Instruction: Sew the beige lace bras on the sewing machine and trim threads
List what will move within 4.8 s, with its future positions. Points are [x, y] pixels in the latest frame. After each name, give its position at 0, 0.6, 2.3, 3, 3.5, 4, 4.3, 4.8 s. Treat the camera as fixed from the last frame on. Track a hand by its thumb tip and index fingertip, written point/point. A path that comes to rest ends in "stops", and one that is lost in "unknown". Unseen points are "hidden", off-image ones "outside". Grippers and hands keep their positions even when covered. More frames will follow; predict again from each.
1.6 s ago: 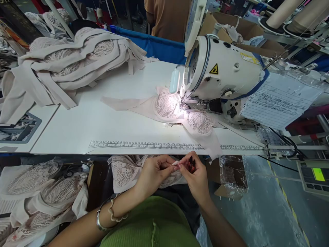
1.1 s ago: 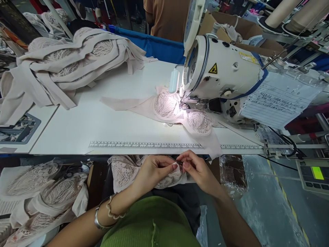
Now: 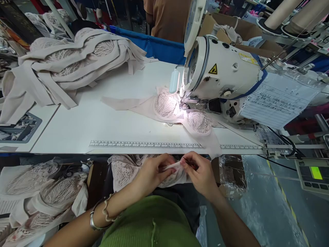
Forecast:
beige lace bra: [174, 175] [157, 176] [72, 182] [74, 167] [83, 160] [116, 204] [142, 181] [142, 172]
thread snips with black blades: [189, 165] [233, 173] [165, 155] [146, 148] [148, 159] [169, 168] [179, 172] [195, 135]
left hand: [173, 167]/[171, 168] [151, 166]/[149, 165] [75, 158]/[79, 166] [85, 141]/[82, 144] [87, 140]/[84, 143] [112, 194]/[109, 202] [132, 172]/[133, 175] [161, 166]/[163, 166]
right hand: [182, 161]/[184, 166] [218, 165]/[214, 168] [151, 152]/[151, 161] [146, 145]/[146, 147] [157, 154]/[146, 148] [185, 187]/[175, 182] [184, 168]/[175, 164] [195, 130]/[188, 128]

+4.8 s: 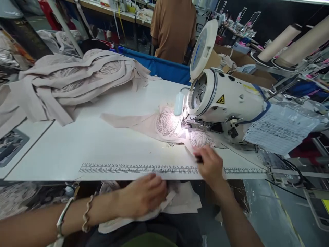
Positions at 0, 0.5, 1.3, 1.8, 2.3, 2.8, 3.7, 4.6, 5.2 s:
beige lace bra: [141, 209] [137, 196] stops
beige lace bra: [181, 135] [181, 134] [178, 130] [181, 133] [180, 131] [176, 132] [172, 131] [170, 126] [169, 124]
thread snips with black blades: [198, 158] [198, 133] [192, 140] [194, 135] [191, 140] [189, 140] [193, 143] stops
left hand: [161, 196]/[163, 195] [175, 137]/[175, 142] [173, 126]/[179, 131] [183, 144]/[178, 135] [173, 135]/[182, 131] [173, 127]/[180, 129] [180, 135]/[179, 139] [177, 129]/[178, 136] [177, 131]/[177, 137]
right hand: [198, 153]/[191, 149] [198, 131]/[197, 130] [196, 138]/[183, 131] [190, 134]/[193, 137] [199, 139]/[184, 130] [192, 135]/[183, 130] [195, 136]/[183, 136] [190, 135]/[181, 132] [192, 135]/[182, 135]

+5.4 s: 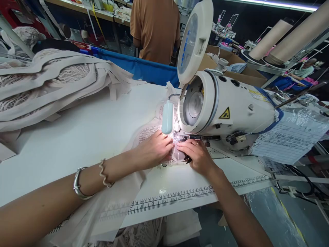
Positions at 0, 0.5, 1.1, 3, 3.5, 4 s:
beige lace bra: [159, 137] [157, 134] [157, 132] [144, 124] stops
beige lace bra: hidden hidden hidden [22, 82] outside [115, 245]
thread snips with black blades: [189, 161] [189, 160] [189, 160] [189, 178] [189, 177] hidden
left hand: [171, 153]/[169, 149] [171, 150]/[171, 151] [168, 146]/[176, 148] outside outside [42, 198]/[84, 152]
right hand: [190, 149]/[176, 149] [187, 149]/[178, 151] [191, 148]/[181, 152] [194, 173]/[180, 171] [194, 174]/[180, 173] outside

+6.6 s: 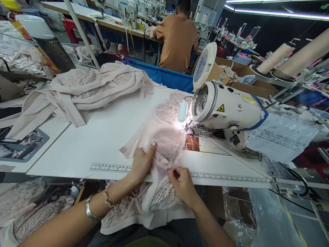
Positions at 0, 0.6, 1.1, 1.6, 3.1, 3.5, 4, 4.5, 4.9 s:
beige lace bra: [163, 165] [173, 163] [185, 162] [183, 165] [184, 165] [186, 164] [181, 157] [181, 157] [183, 153]
thread snips with black blades: [176, 174] [185, 167] [190, 142] [191, 142] [186, 144] [189, 145] [187, 141] [191, 163] [194, 151]
left hand: [162, 142]/[155, 157] [154, 131]/[158, 123] [184, 144]/[186, 149] [184, 148]/[184, 138] [184, 146]/[184, 135] [177, 148]/[184, 146] unknown
right hand: [166, 169]/[174, 180] [183, 167]/[182, 174] [190, 142]/[190, 141] [190, 142]/[190, 142] [189, 141]/[185, 136] [192, 143]/[184, 137] [192, 139]/[185, 138] [192, 154]/[192, 161] [200, 153]/[186, 138]

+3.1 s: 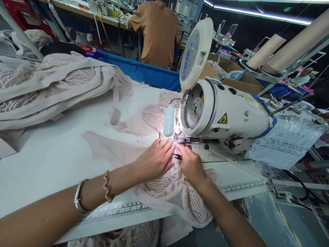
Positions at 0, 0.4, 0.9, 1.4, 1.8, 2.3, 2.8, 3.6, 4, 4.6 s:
beige lace bra: [177, 185] [179, 184] [172, 174] [173, 176] [174, 169] [175, 166] [175, 162] [177, 162] [177, 159] [177, 157]
thread snips with black blades: [178, 156] [182, 157] [178, 152] [186, 182] [187, 163] [186, 159] [186, 157] [189, 163] [188, 158] [192, 163]
left hand: [175, 160]/[175, 146] [168, 163]/[175, 160] unknown
right hand: [181, 152]/[176, 146] [184, 155]/[175, 148] [184, 150]/[176, 149] [186, 170]/[187, 178] [194, 164]/[178, 148] [191, 156]/[176, 147] [189, 152]/[176, 147] [195, 155]/[178, 151] [192, 153]/[179, 146] [198, 156]/[180, 151]

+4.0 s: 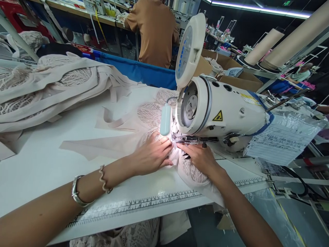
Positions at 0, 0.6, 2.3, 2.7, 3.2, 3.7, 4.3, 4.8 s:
beige lace bra: [150, 114] [150, 114] [111, 90] [89, 93] [5, 46] outside outside outside
thread snips with black blades: [187, 156] [191, 162] [191, 178] [134, 137] [134, 144] [165, 218] outside [192, 242]
left hand: [175, 161]/[171, 151] [174, 161]/[170, 154] [76, 47]/[106, 55] [41, 43]/[75, 50] outside outside outside outside
right hand: [190, 152]/[178, 145] [196, 155]/[178, 150] [187, 170]/[181, 175] [136, 122]/[135, 132] [136, 132]/[133, 150] [137, 231]/[154, 234] outside outside

